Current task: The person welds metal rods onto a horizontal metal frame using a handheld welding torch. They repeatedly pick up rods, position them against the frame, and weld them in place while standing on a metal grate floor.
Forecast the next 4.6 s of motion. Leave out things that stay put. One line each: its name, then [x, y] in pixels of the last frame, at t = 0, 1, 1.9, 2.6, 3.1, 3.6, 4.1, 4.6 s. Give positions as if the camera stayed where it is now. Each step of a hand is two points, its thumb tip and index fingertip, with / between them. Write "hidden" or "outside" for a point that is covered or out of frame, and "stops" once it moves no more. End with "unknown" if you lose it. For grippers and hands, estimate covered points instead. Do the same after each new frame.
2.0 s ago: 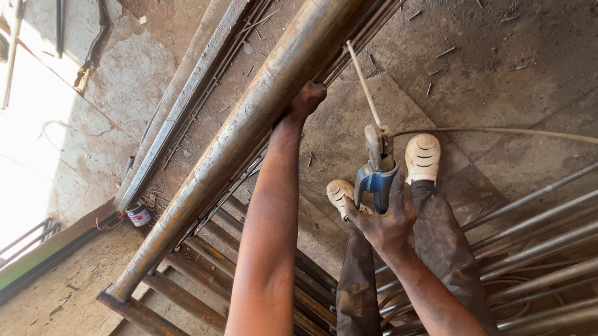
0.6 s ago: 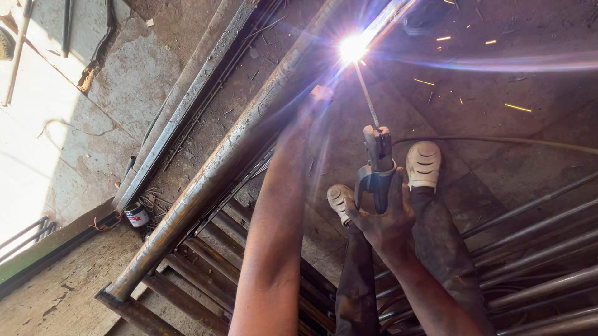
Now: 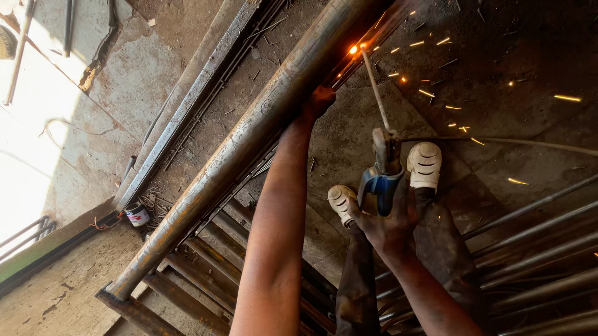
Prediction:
blue welding electrode holder: [385, 173] [388, 174] [346, 204] [344, 197] [340, 196] stops
left hand: [317, 87]/[318, 87] [317, 82]/[317, 79] [271, 122]/[271, 116] [274, 120]/[274, 113] stops
right hand: [349, 199]/[395, 169] [353, 204]/[407, 175] [333, 227]/[359, 197] [332, 222]/[356, 192] [329, 223]/[353, 191] [329, 221]/[353, 188] stops

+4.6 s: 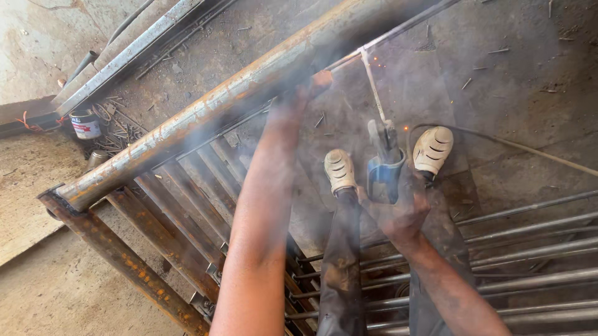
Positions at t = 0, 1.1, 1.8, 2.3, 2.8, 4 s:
blue welding electrode holder: [387, 164] [388, 164] [390, 158] [391, 175] [374, 188] [347, 179]
left hand: [312, 75]/[311, 64] [317, 70]/[315, 56] [321, 68]/[317, 51] [307, 65]/[300, 42] [264, 93]/[256, 77] [261, 89]/[256, 101]
right hand: [358, 190]/[409, 159] [361, 187]/[411, 160] [361, 184]/[412, 153] [367, 196]/[411, 167] [364, 210]/[386, 181] [340, 200]/[352, 175]

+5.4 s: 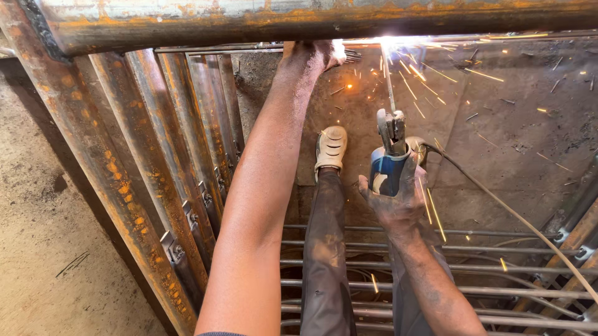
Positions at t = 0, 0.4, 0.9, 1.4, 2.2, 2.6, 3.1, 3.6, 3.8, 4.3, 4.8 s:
blue welding electrode holder: [392, 158] [392, 156] [394, 155] [395, 156] [414, 164] [382, 144] [372, 127] [360, 112] [362, 109] [357, 111] [354, 113]
left hand: [311, 50]/[308, 41] [313, 34]/[314, 23] [335, 36]/[331, 32] [334, 35]/[331, 36] [286, 83]/[275, 77] [253, 44]/[254, 39] [249, 44]/[246, 39] [246, 42]/[244, 40] [248, 43]/[245, 40] [242, 36]/[248, 34] [250, 31]/[259, 32]
right hand: [362, 177]/[415, 155] [362, 177]/[418, 158] [363, 176]/[416, 153] [367, 177]/[420, 154] [405, 188]/[423, 162] [396, 172]/[380, 138] [390, 153]/[366, 121] [381, 141]/[354, 109] [382, 139]/[356, 106] [378, 135]/[351, 107] [378, 138]/[347, 109]

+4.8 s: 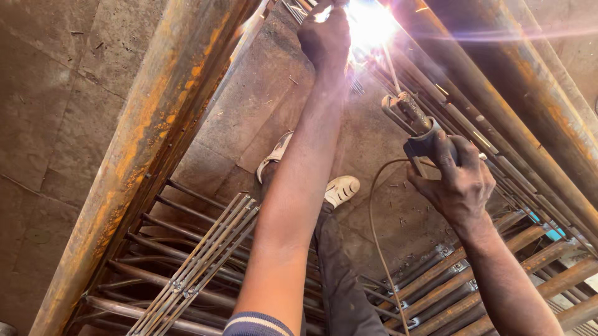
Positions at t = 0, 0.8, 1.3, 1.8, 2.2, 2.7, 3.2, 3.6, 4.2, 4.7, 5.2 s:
blue welding electrode holder: [421, 135] [424, 132] [431, 165] [430, 211] [421, 218] [420, 220] [412, 219] [411, 216] [428, 234] [487, 289] [540, 296]
long thin metal rod with clips: hidden hidden hidden hidden hidden hidden hidden [148, 255] [117, 246] outside [246, 302]
left hand: outside/[335, 4] outside [344, 6]/[344, 6] [354, 159]/[352, 156] [346, 213]/[344, 210] [338, 228]/[333, 222] [182, 300]/[171, 292] [128, 281]/[118, 271] [91, 295]/[86, 279] outside/[278, 320] [383, 325]/[391, 292]
right hand: [413, 164]/[438, 130] [414, 160]/[442, 125] [416, 190]/[455, 160] [417, 239]/[449, 203] [414, 249]/[437, 209] [412, 252]/[436, 209] [416, 255]/[428, 203] [421, 255]/[424, 200] [423, 275]/[444, 218] outside/[469, 257] [579, 330]/[553, 282]

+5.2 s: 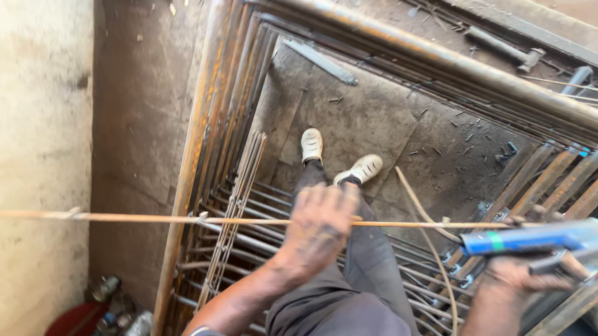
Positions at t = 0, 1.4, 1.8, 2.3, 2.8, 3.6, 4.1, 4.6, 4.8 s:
blue welding electrode holder: [537, 238] [511, 203] [521, 151] [540, 156] [540, 157] [539, 159] [545, 161] [516, 243] [525, 229]
long thin metal rod with clips: [290, 222] [400, 101] [426, 97] [466, 105] [486, 106] [485, 104] [485, 101] [427, 96] [435, 100]
left hand: [349, 217]/[348, 197] [406, 106]/[397, 96] [367, 85]/[363, 76] [384, 72]/[367, 60] [408, 71]/[399, 52] [408, 69]/[392, 54] [411, 71]/[400, 54] [410, 73]/[399, 58] [416, 74]/[405, 58]
right hand: [571, 262]/[551, 227] [511, 201]/[492, 179] [549, 212]/[530, 187] [557, 171]/[541, 148] [555, 170]/[539, 149] [555, 170]/[538, 151] [558, 175]/[547, 152] [501, 227]/[520, 244] [494, 221]/[548, 244]

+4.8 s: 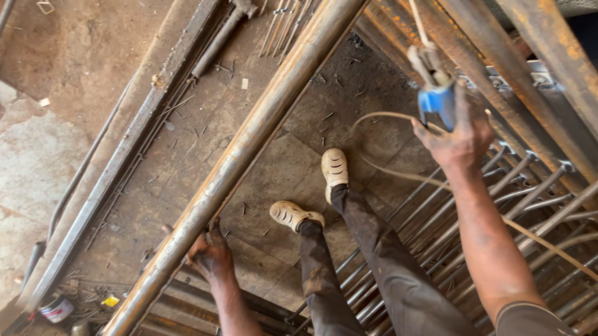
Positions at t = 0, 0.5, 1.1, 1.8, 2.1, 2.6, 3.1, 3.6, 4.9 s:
blue welding electrode holder: [436, 95] [439, 73] [441, 69] [441, 62] [441, 61] [441, 63] [445, 66] [441, 63] [439, 64]
long thin metal rod with clips: [250, 168] [257, 161] stops
left hand: [215, 219]/[202, 217] [212, 220]/[202, 222] [215, 223]/[189, 222] [212, 222]/[192, 224] [212, 223]/[199, 222] [212, 222]/[199, 224] [213, 220]/[199, 220] [214, 221]/[200, 221] [211, 224]/[199, 227]
right hand: [414, 121]/[465, 85] [420, 100]/[464, 57] [423, 96]/[465, 54] [421, 97]/[465, 45] [422, 92]/[468, 45] [420, 95]/[467, 46] [424, 91]/[471, 50] [421, 96]/[466, 45] [421, 95]/[463, 46]

